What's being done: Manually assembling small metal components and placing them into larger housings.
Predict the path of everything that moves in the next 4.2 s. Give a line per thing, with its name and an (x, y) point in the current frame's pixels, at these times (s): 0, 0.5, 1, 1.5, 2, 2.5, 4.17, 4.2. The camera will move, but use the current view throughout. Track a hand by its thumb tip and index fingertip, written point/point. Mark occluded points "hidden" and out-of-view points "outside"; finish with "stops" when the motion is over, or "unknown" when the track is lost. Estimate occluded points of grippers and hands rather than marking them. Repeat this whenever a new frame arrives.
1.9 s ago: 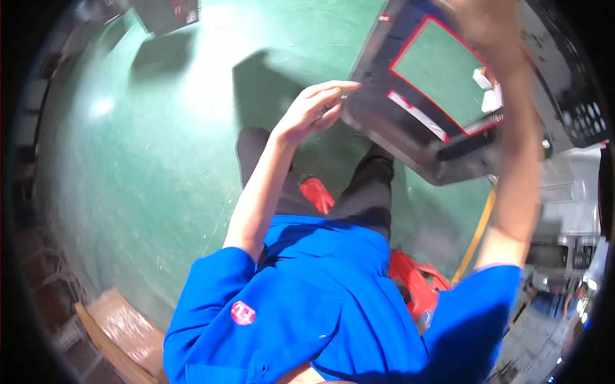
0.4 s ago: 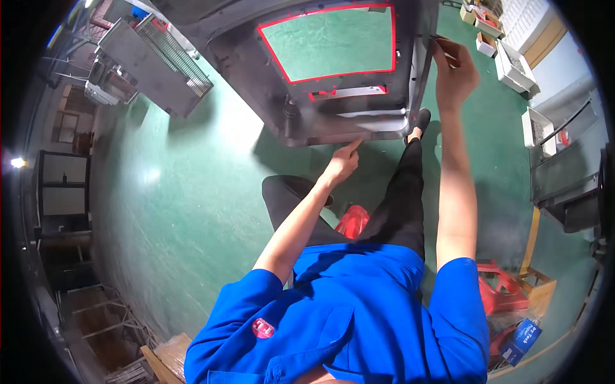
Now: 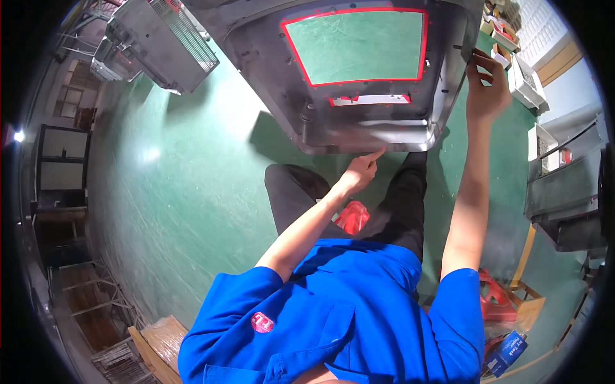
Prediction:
gray housing with red-edged window: (351, 67) (343, 70) (347, 63) (351, 43) (357, 46) (370, 53) (445, 105) (453, 107)
left hand: (372, 167)/(383, 146) (378, 167)/(386, 147) (378, 168)/(387, 146) (380, 169)/(388, 146) (382, 166)/(388, 143) (388, 170)/(392, 142) (391, 172)/(385, 149) (394, 170)/(387, 146)
right hand: (472, 59)/(476, 57) (472, 51)/(475, 52) (472, 55)/(476, 51) (469, 48)/(473, 44) (467, 45)/(472, 40) (393, 167)/(395, 162) unknown

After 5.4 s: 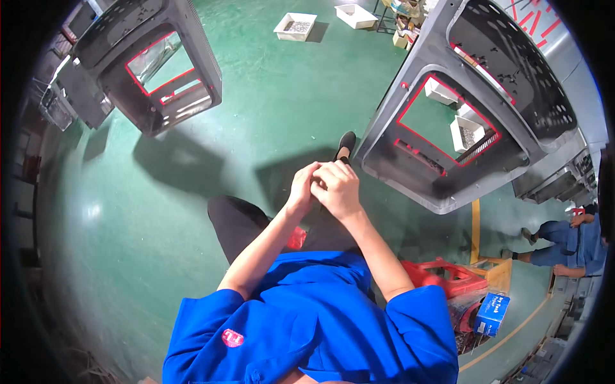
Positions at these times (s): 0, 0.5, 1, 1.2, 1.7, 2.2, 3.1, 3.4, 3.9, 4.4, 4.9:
gray housing with red-edged window: (466, 115) (466, 115) (456, 108) (452, 105) (445, 106) (442, 114) (444, 106) (444, 107) (454, 112) (446, 114) (459, 123)
handful of small metal parts: (318, 181) (328, 190) (342, 191) (343, 191) (346, 187) (335, 180) (328, 180) (332, 182) (340, 206) (339, 214) hidden
left hand: (315, 163)/(326, 166) (318, 170)/(332, 172) (344, 175)/(351, 173) (346, 174)/(354, 172) (351, 175)/(359, 170) (331, 160)/(341, 149) (320, 170)/(327, 160) (326, 175)/(332, 167) (335, 192)/(342, 189) (324, 196)/(342, 210) (401, 200)/(410, 217)
right hand: (317, 179)/(319, 177) (328, 189)/(327, 182) (464, 13)/(462, 3) outside outside (339, 154)/(342, 146) (341, 113)/(334, 116) (337, 112)/(330, 116) (331, 133)/(327, 134) (338, 186)/(338, 180) (451, 187)/(455, 184)

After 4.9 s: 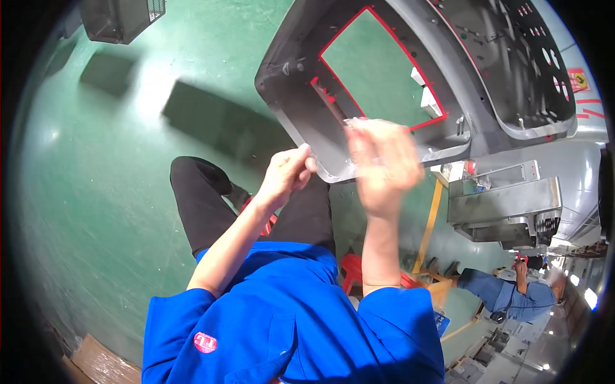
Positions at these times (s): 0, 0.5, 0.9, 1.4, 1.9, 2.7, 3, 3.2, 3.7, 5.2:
gray housing with red-edged window: (404, 77) (408, 83) (411, 77) (407, 70) (401, 74) (401, 74) (409, 71) (413, 71) (405, 60) (389, 73)
handful of small metal parts: hidden hidden hidden (385, 176) (387, 184) (389, 196) (385, 184) (387, 181) (391, 177) hidden
left hand: (304, 146)/(312, 170) (370, 185)/(378, 168) (389, 175)/(396, 167) (394, 155)/(404, 163) (381, 170)/(394, 181) (393, 182)/(398, 180) (390, 168)/(394, 165) (391, 162)/(395, 157) (392, 162)/(398, 160) (360, 154)/(360, 136)
right hand: (359, 133)/(364, 128) (489, 119)/(494, 122) (494, 110)/(498, 117) (436, 148)/(445, 147) (386, 198)/(387, 191) (507, 123)/(508, 120) (540, 95)/(542, 93) (543, 91)/(545, 88) (532, 68)/(534, 63) (464, 102)/(468, 100)

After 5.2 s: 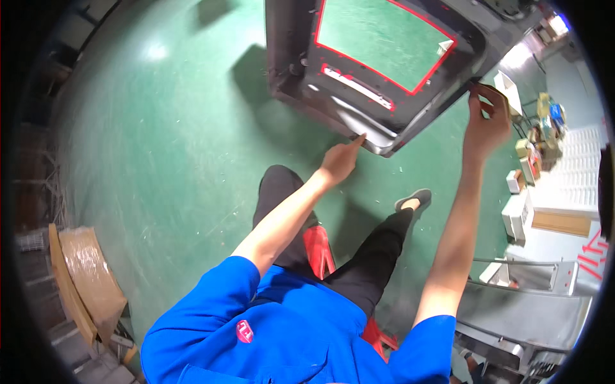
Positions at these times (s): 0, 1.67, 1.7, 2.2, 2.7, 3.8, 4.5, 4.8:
gray housing with red-edged window: (384, 53) (380, 80) stops
gray housing with red-edged window: (519, 326) (519, 326) (519, 326) (540, 345) (536, 322) (543, 295) (542, 305) (543, 308)
handful of small metal parts: hidden (405, 247) (407, 254) (410, 306) (424, 303) (440, 282) hidden hidden
left hand: (355, 153)/(363, 136) (429, 230)/(439, 227) (433, 239)/(443, 237) (427, 301)/(432, 299) (440, 292)/(443, 294) (454, 271)/(454, 273) (477, 293)/(464, 309) (489, 308)/(481, 321)
right hand: (474, 91)/(478, 87) (429, 244)/(431, 238) (437, 254)/(439, 248) unknown

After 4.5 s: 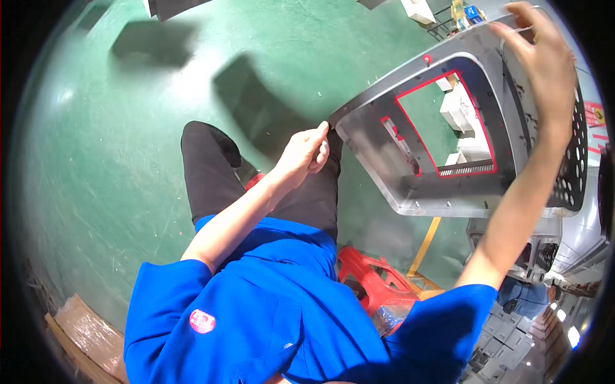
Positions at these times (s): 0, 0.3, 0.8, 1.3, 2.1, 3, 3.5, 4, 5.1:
gray housing with red-edged window: (456, 125) (462, 128) (462, 128) (464, 119) (468, 123) (395, 67) (377, 39) (398, 41) (424, 80)
handful of small metal parts: hidden hidden hidden (362, 100) hidden hidden hidden hidden (359, 173)
left hand: (325, 125)/(323, 150) (349, 135)/(355, 157) (373, 136)/(382, 142) (370, 99)/(378, 82) (362, 136)/(371, 116) (345, 133)/(362, 144) (364, 137)/(367, 124) (355, 147)/(359, 132) (365, 158)/(371, 164)
right hand: (492, 34)/(501, 19) (352, 177)/(357, 165) (427, 170)/(432, 165) (503, 98)/(510, 95) (480, 92)/(489, 93) (358, 163)/(360, 159) (500, 99)/(504, 97) (505, 68)/(512, 71) (415, 153)/(415, 149)

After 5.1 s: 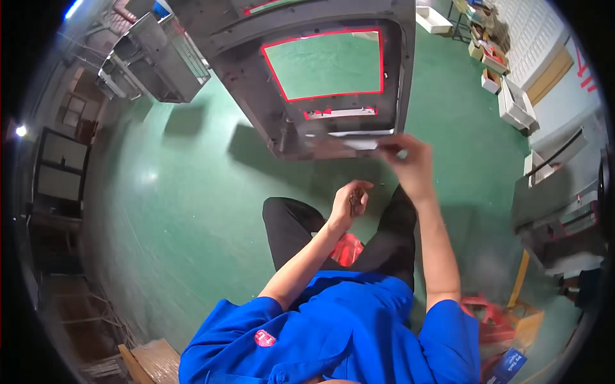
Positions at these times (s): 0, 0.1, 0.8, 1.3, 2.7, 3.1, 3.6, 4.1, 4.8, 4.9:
gray housing with red-edged window: (317, 67) (317, 67) (330, 70) (332, 73) (326, 95) (315, 84) (303, 97) (299, 85) (281, 87) (257, 81)
handful of small metal parts: (357, 201) (364, 211) (384, 215) hidden hidden hidden hidden hidden hidden hidden
left hand: (356, 182)/(369, 187) (365, 197)/(373, 197) (385, 201)/(390, 201) (382, 190)/(390, 193) (341, 169)/(339, 143) (348, 179)/(343, 156) (368, 202)/(364, 175) (366, 198)/(362, 173) (335, 198)/(329, 180) (345, 200)/(341, 190)
right hand: (384, 150)/(382, 146) (418, 72)/(420, 64) outside unknown

